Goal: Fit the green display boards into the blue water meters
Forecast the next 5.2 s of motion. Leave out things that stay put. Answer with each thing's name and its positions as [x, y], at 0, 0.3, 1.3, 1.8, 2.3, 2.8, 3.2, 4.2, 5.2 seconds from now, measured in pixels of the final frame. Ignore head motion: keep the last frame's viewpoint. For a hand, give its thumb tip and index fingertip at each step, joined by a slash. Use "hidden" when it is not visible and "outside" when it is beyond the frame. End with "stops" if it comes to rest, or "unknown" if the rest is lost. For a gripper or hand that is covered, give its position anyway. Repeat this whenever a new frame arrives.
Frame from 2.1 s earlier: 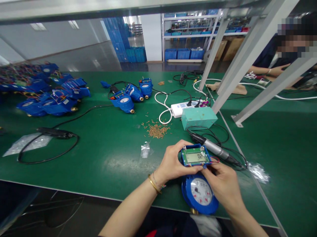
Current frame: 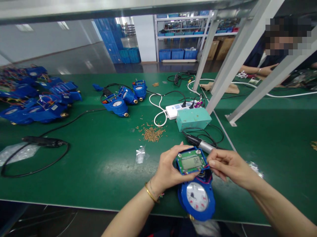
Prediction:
green display board in blue frame: [191, 162] [189, 159] [188, 163] [185, 166] [182, 162] [181, 163] [183, 164] [192, 164] [199, 170]
left hand: [200, 174]/[194, 149] [199, 172]/[190, 149] [197, 180]/[189, 153] [192, 185]/[189, 156] [190, 178]/[182, 152] [188, 178]/[182, 152] [190, 179]/[184, 153] [202, 180]/[195, 153] [208, 183]/[202, 159]
right hand: [207, 162]/[211, 169] [202, 162]/[203, 169] [194, 174]/[188, 168] [197, 167]/[193, 177] [198, 168]/[193, 158] [198, 168]/[189, 167] [197, 169]/[191, 174] [200, 166]/[197, 173] [205, 174]/[199, 174]

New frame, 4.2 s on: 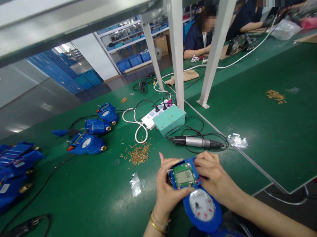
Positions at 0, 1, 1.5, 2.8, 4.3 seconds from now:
green display board in blue frame: [184, 176] [194, 177] [202, 174] [197, 177] [200, 178]
blue water meter with white dial: [201, 201] [203, 205] [207, 207] [201, 212] [201, 212]
left hand: [198, 191]/[182, 163] [205, 189]/[191, 165] [209, 190]/[195, 165] [207, 193]/[193, 164] [189, 189]/[186, 180]
right hand: [194, 171]/[193, 181] [201, 175]/[197, 179] [203, 178]/[199, 164] [202, 187]/[193, 163] [205, 184]/[192, 168]

